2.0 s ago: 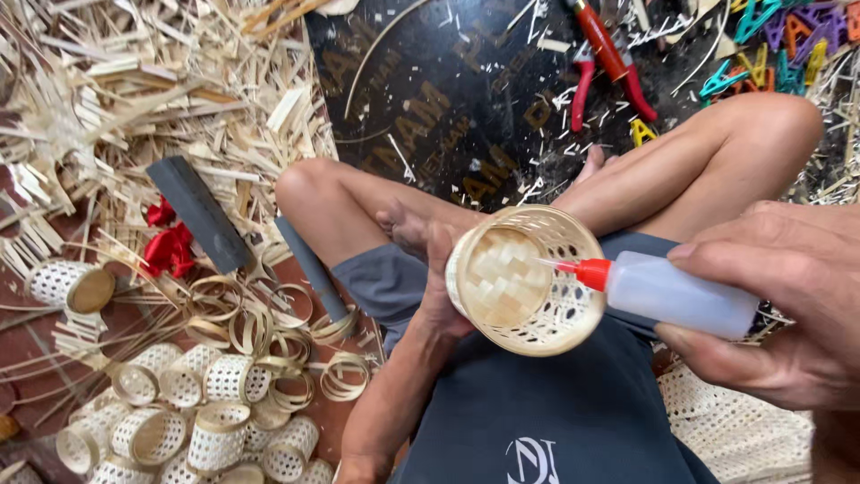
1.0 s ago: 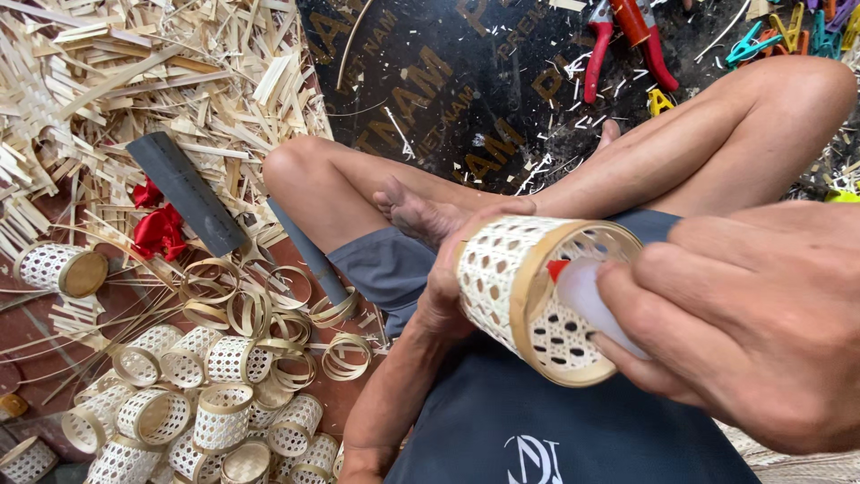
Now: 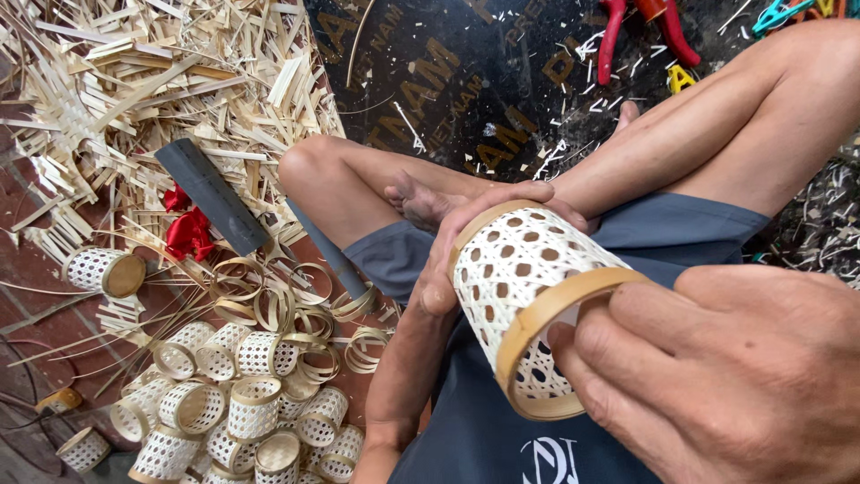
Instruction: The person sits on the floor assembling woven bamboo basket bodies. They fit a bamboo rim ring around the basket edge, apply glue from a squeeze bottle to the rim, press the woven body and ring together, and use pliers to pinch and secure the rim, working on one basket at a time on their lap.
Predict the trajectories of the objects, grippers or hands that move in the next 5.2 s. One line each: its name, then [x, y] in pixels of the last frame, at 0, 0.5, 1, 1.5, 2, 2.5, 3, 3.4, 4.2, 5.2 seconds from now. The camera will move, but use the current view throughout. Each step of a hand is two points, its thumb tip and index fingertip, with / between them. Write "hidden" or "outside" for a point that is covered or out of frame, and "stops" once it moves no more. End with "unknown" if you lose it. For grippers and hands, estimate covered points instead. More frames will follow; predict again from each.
woven bamboo basket with rims: [544, 307] [541, 308] [535, 308] [570, 301] [488, 179] [485, 201] [511, 201] [541, 242] [542, 239] [476, 231]
glue bottle with red cap: [567, 291] [543, 308] [529, 299] [699, 304] [765, 227] [607, 154] [626, 162] [620, 190] [673, 193] [657, 272]
left hand: [421, 313]/[547, 186] [444, 300]/[574, 201] [459, 300]/[580, 212] [454, 305]/[564, 209] [483, 258]/[408, 133] [516, 269]/[389, 155] [515, 290]/[467, 149] [510, 324]/[550, 189] [559, 331]/[492, 184] [523, 255]/[440, 235]
right hand: [610, 398]/[577, 334] [592, 379]/[550, 308] [612, 381]/[560, 313] [692, 357]/[678, 282] [685, 251]/[679, 170] [656, 174]/[602, 146] [678, 179]/[624, 153] [639, 214]/[631, 154] [668, 231]/[654, 202] [659, 286]/[707, 249]

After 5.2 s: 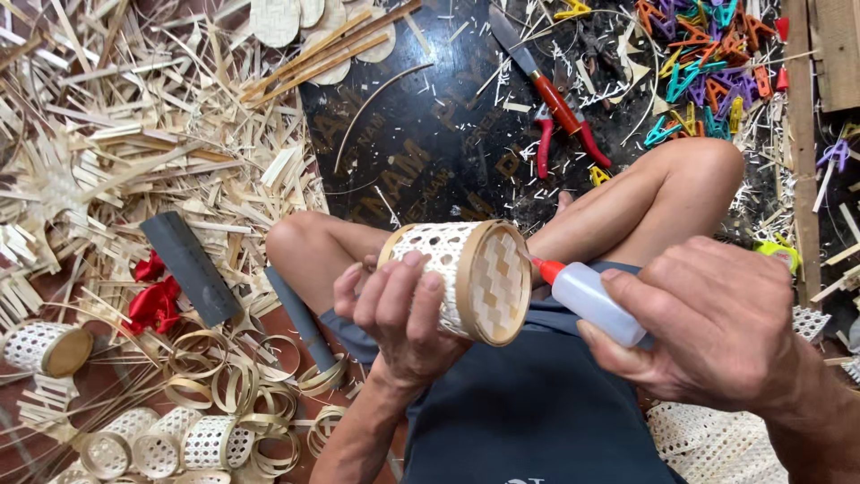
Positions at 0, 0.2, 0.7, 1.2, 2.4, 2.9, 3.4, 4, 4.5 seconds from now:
woven bamboo basket with rims: [457, 280] [468, 265] [521, 277] [535, 310] [309, 231] [306, 406] outside [188, 479] hidden
glue bottle with red cap: [591, 300] [614, 322] [603, 338] [630, 287] [775, 163] hidden hidden hidden [830, 159]
left hand: [495, 297]/[433, 276] [492, 278]/[435, 247] [514, 290]/[486, 236] [524, 358]/[504, 256] [310, 257]/[304, 221] [289, 412]/[282, 406] outside outside unknown
right hand: [595, 312]/[620, 279] [620, 339]/[632, 284] [630, 374]/[595, 306] [637, 307]/[599, 288] [778, 201]/[759, 173] [383, 234]/[381, 221] [331, 230]/[343, 242] [385, 218]/[384, 201] [789, 163]/[811, 155]

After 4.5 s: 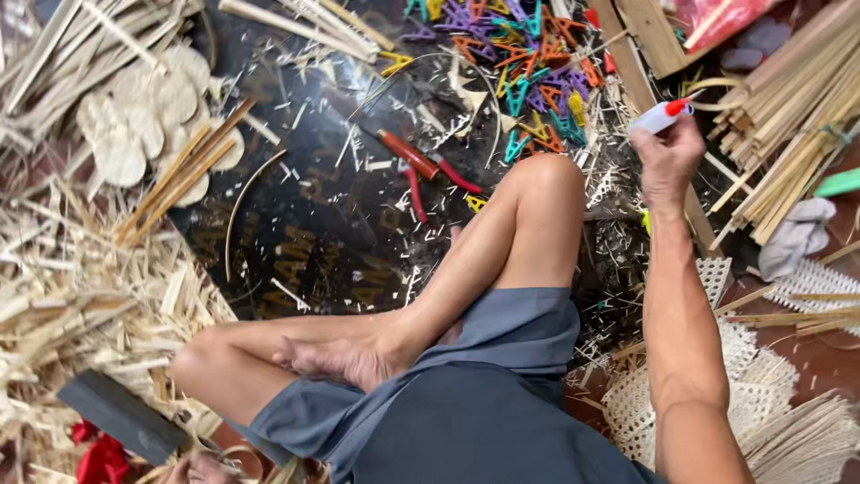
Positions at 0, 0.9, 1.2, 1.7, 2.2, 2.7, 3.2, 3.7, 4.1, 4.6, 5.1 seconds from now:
glue bottle with red cap: [660, 117] [617, 122] [609, 122] stops
woven cane mesh strip: hidden hidden hidden hidden outside [785, 483] outside [385, 332] [207, 312] [301, 264] [251, 283]
dark metal scissors: hidden hidden hidden hidden [571, 325] [571, 325] hidden hidden hidden hidden [586, 236]
right hand: [632, 129]/[647, 116] [607, 135]/[641, 113] [691, 239]/[695, 225] [698, 374]/[739, 380] outside [734, 458]/[740, 462] [844, 449]/[851, 441] [421, 309]/[393, 290] [549, 141]/[545, 133] [594, 317]/[606, 301] [547, 279]/[548, 256]

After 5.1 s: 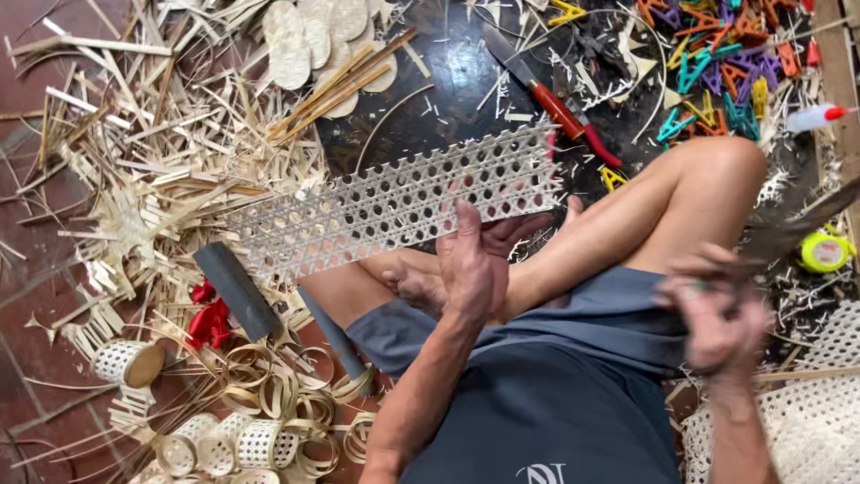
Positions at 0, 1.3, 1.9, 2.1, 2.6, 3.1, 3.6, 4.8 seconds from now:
woven cane mesh strip: [396, 202] [388, 235] [403, 256] [414, 260] [440, 235] [447, 209] [461, 210] [448, 267]
dark metal scissors: [773, 242] [546, 241] [561, 232] [565, 230] [685, 200] hidden hidden hidden
left hand: [459, 208]/[487, 189] [470, 232]/[479, 220] [491, 251]/[515, 245] [494, 258]/[516, 250] [502, 253]/[519, 254] [502, 229]/[512, 232] [504, 228]/[522, 213] [420, 287]/[438, 269]
right hand: [691, 283]/[700, 258] [529, 287]/[524, 258] [539, 280]/[526, 256] [538, 275]/[528, 244] [636, 258]/[635, 247] [706, 339]/[730, 326] [536, 242]/[537, 205] [440, 247]/[445, 253]

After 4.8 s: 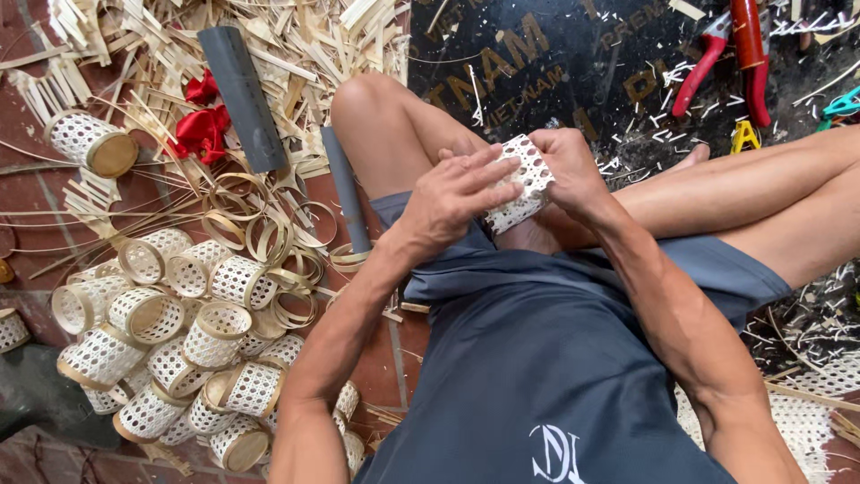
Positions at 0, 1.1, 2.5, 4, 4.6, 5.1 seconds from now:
woven cane mesh strip: [517, 183] [475, 165] [465, 173] [486, 222] [479, 235] [484, 212]
left hand: [480, 195]/[515, 183] [466, 182]/[473, 159] [466, 197]/[470, 170] [476, 214]/[489, 195] [458, 234]/[443, 186] [469, 220]/[460, 171]
right hand: [514, 155]/[514, 164] [500, 183]/[510, 127] [490, 217]/[485, 149] [496, 236]/[493, 196] [478, 249]/[472, 220] [511, 237]/[503, 190]

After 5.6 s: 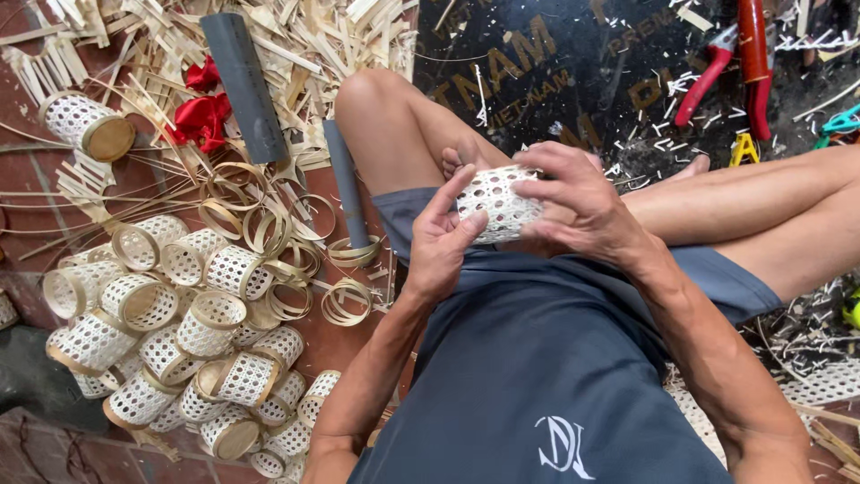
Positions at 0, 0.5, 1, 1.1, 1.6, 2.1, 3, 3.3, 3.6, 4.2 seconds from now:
woven cane mesh strip: [500, 204] [456, 170] [399, 191] [405, 187] [202, 302] [257, 253] [391, 188] [386, 185] [400, 183] [411, 181]
bamboo rim ring: hidden hidden hidden hidden [363, 226] [308, 158] [439, 153] [444, 125] [404, 170] [431, 165]
left hand: [480, 215]/[471, 169] [453, 221]/[416, 160] [426, 209]/[382, 158] [424, 197]/[382, 153] [253, 292]/[179, 298] [305, 258]/[218, 254] [435, 209]/[352, 166] [431, 210]/[348, 165] [433, 201]/[367, 158] [437, 190]/[386, 142]
right hand: [529, 228]/[524, 177] [479, 195]/[495, 126] [408, 187]/[401, 143] [421, 170]/[410, 132] [341, 202]/[336, 200] [345, 164]/[344, 162] [498, 139]/[477, 129] [486, 129]/[475, 115] [426, 189]/[414, 174] [443, 195]/[446, 180]

